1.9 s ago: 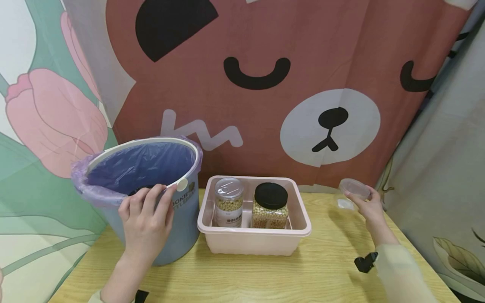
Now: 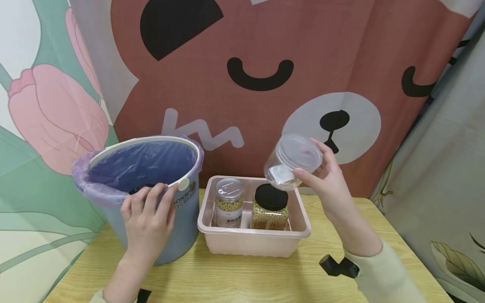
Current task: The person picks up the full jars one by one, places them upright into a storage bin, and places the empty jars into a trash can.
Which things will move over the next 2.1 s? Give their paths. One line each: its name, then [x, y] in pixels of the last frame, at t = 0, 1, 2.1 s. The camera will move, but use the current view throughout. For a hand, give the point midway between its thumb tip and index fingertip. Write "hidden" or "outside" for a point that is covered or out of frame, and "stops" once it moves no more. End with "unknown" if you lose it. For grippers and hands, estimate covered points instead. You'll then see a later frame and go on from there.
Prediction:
empty clear plastic jar: [292, 162] [201, 141] hidden
right hand: [305, 155] [209, 134] unknown

